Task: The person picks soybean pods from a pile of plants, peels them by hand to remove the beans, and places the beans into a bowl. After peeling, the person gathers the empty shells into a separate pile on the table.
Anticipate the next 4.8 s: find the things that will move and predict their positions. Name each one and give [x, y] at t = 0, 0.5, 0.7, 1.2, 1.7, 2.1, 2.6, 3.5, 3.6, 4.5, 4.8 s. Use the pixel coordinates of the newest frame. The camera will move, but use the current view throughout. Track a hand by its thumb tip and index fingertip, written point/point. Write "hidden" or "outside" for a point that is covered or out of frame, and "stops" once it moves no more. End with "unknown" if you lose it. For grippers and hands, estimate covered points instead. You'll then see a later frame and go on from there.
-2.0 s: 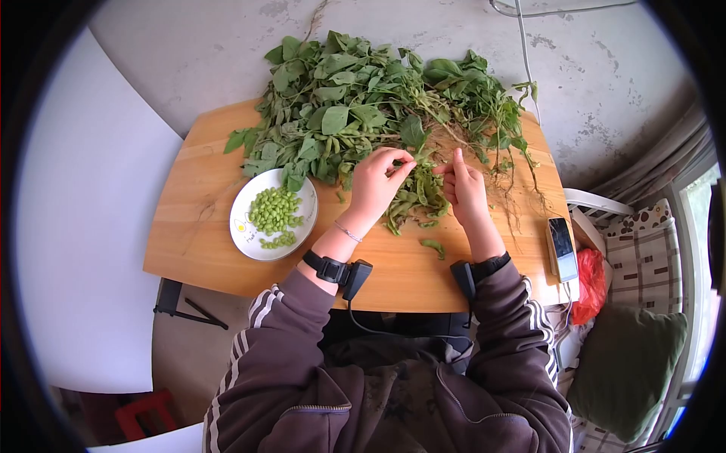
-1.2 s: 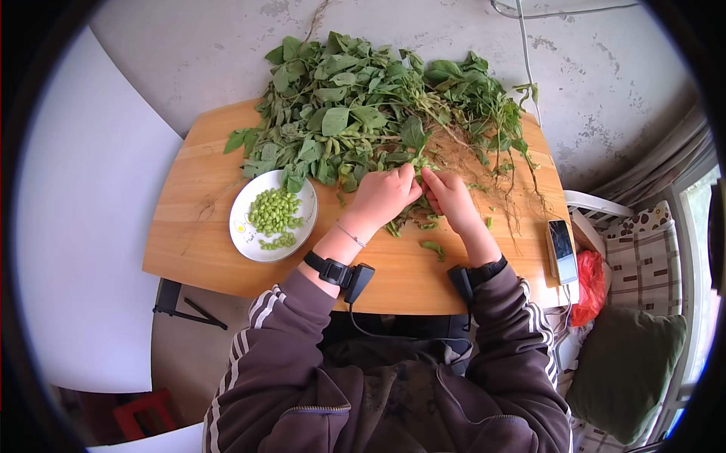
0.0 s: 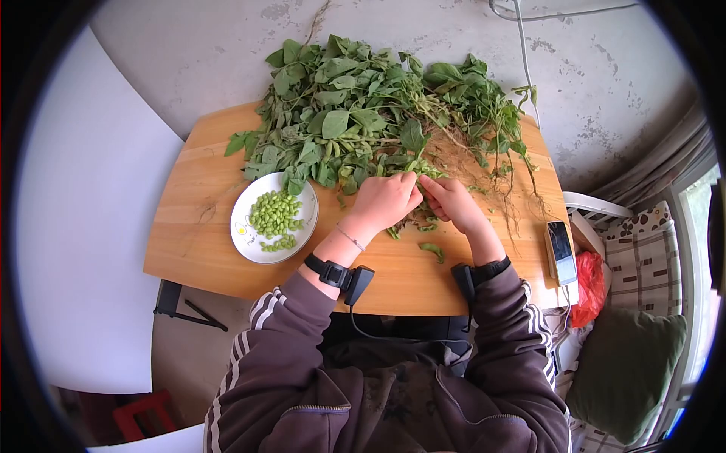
green soybean pod: [417, 180] [417, 182] [417, 183] [421, 175] [414, 183] [424, 166] hidden hidden hidden hidden hidden
left hand: [416, 188]/[407, 191] [422, 193]/[406, 196] [422, 192]/[407, 197] [415, 180]/[412, 189] [386, 150]/[389, 152] [419, 169]/[423, 171] [406, 159]/[409, 157] [413, 167]/[415, 166] [412, 167]/[414, 165] [416, 173]/[413, 175] [417, 172]/[415, 176]
right hand: [422, 177]/[429, 199] [422, 182]/[426, 200] [422, 184]/[426, 198] [431, 172]/[426, 180] [417, 185]/[417, 188] [429, 170]/[435, 164] [440, 165]/[439, 169] [437, 164]/[433, 180] [427, 173]/[425, 185] [421, 179]/[426, 174] [421, 178]/[422, 178]

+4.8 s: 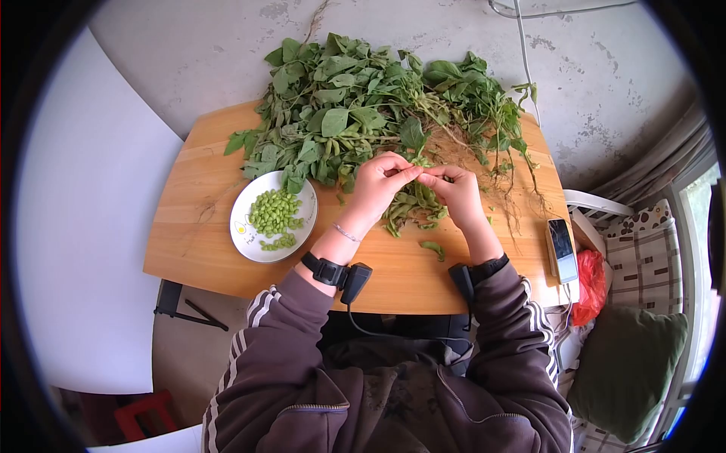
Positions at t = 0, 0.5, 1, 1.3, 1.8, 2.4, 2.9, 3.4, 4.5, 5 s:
right hand: [421, 175]/[422, 175] [431, 169]/[430, 182] [428, 169]/[428, 184] [430, 168]/[431, 185] [426, 170]/[427, 182] [435, 171]/[434, 183] [433, 167]/[428, 172] [423, 173]/[425, 162] [440, 161]/[422, 165] [426, 172]/[428, 162]

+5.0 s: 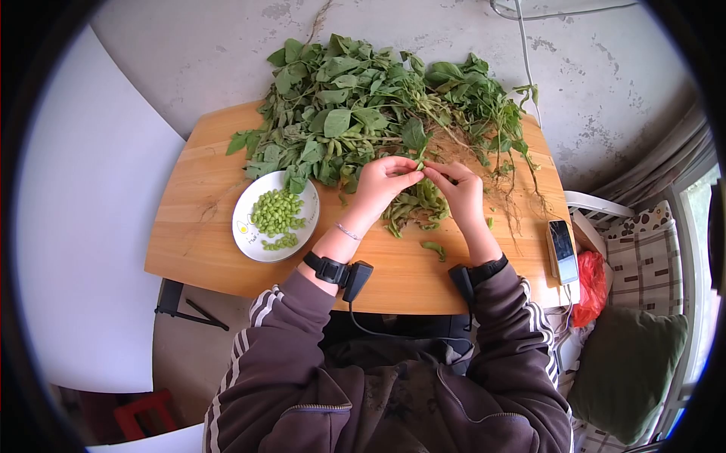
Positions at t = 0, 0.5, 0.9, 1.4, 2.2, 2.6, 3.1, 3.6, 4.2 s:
green soybean pod: hidden hidden hidden hidden [407, 184] [421, 167] [424, 165] [426, 174] [425, 171]
left hand: [419, 173]/[416, 167] [417, 173]/[418, 168] [417, 169]/[417, 165] [396, 155]/[399, 156] [406, 154]/[417, 173] [414, 165]/[416, 168] [421, 170]/[419, 163] [418, 184]/[414, 179] [417, 165]/[420, 177]
right hand: [428, 173]/[429, 163] [426, 172]/[426, 171] [431, 166]/[429, 168] [455, 166]/[451, 170] [410, 188]/[413, 180] [428, 170]/[432, 171] [428, 167]/[429, 173] [429, 167]/[432, 186] [432, 173]/[435, 192]

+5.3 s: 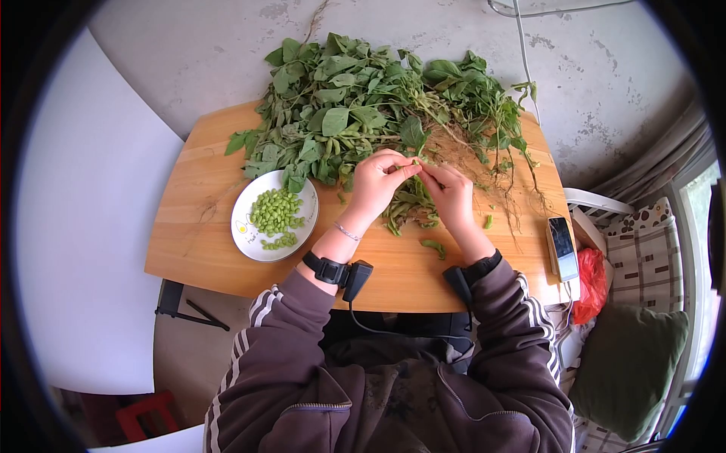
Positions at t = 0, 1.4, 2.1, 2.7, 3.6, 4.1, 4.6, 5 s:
left hand: [415, 168]/[412, 164] [413, 173]/[414, 165] [411, 177]/[403, 174] [408, 172]/[403, 174] [416, 169]/[417, 167] [417, 170]/[420, 165] [403, 160]/[410, 152] [391, 161]/[401, 146]
right hand: [422, 172]/[422, 162] [422, 171]/[420, 169] [416, 174]/[412, 178] [417, 176]/[412, 179] [428, 166]/[432, 157] [423, 169]/[426, 166] [453, 157]/[445, 168] [421, 170]/[411, 178]

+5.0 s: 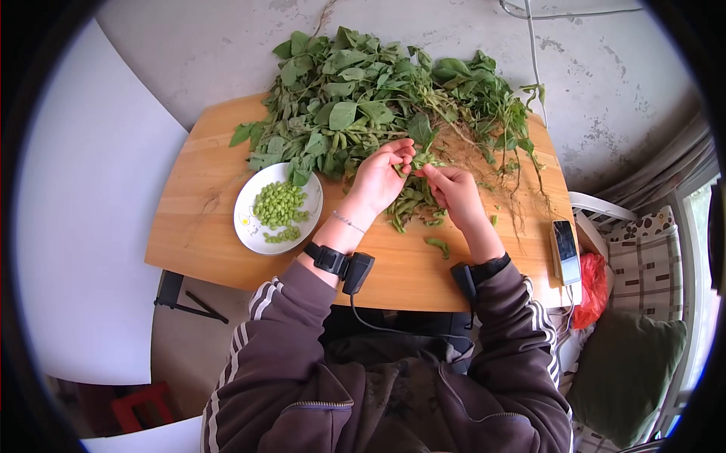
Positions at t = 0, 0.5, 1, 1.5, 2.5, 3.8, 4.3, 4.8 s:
green soybean pod: [400, 170] [422, 169] [426, 161] [436, 170] [430, 167] [421, 159] [421, 162] [420, 169]
left hand: [399, 158]/[409, 142] [415, 158]/[424, 149] [405, 149]/[418, 151] [431, 176]/[428, 167] [424, 173]/[429, 176] [418, 169]/[417, 159] [419, 170]/[416, 160] [419, 177]/[410, 174]
right hand: [428, 168]/[418, 175] [421, 174]/[425, 175] [435, 163]/[434, 171] [441, 156]/[444, 183] [433, 167]/[432, 181] [426, 162]/[428, 164] [422, 162]/[432, 166] [422, 173]/[429, 173]

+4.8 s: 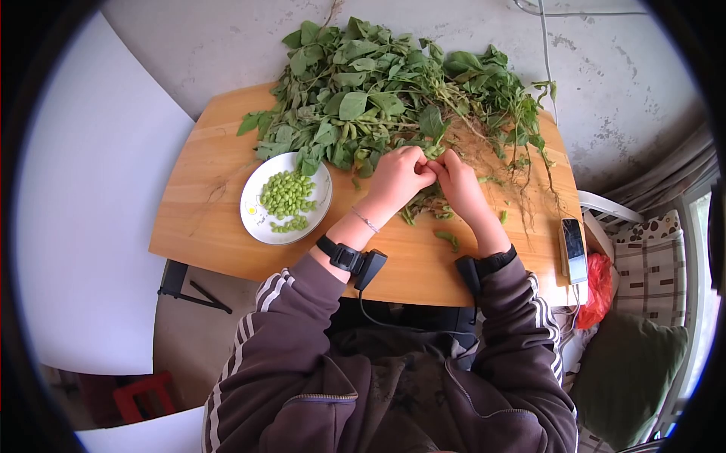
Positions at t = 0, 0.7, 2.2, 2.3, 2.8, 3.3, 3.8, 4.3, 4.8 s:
green soybean pod: [431, 161] [441, 154] [434, 162] [434, 162] [436, 154] [442, 151] stops
left hand: [430, 169]/[421, 166] [435, 159]/[435, 153] [427, 160]/[422, 166] [428, 160]/[423, 165] [428, 154]/[424, 153] [432, 154]/[434, 147] [433, 156]/[436, 147] [434, 157]/[435, 150] [432, 151]/[433, 145]
right hand: [433, 165]/[440, 165] [448, 154]/[446, 163] [430, 170]/[438, 159] [431, 169]/[439, 157] [443, 157]/[444, 163] [443, 158]/[446, 161] [441, 159]/[449, 157] [441, 161]/[446, 156] [449, 156]/[455, 156]

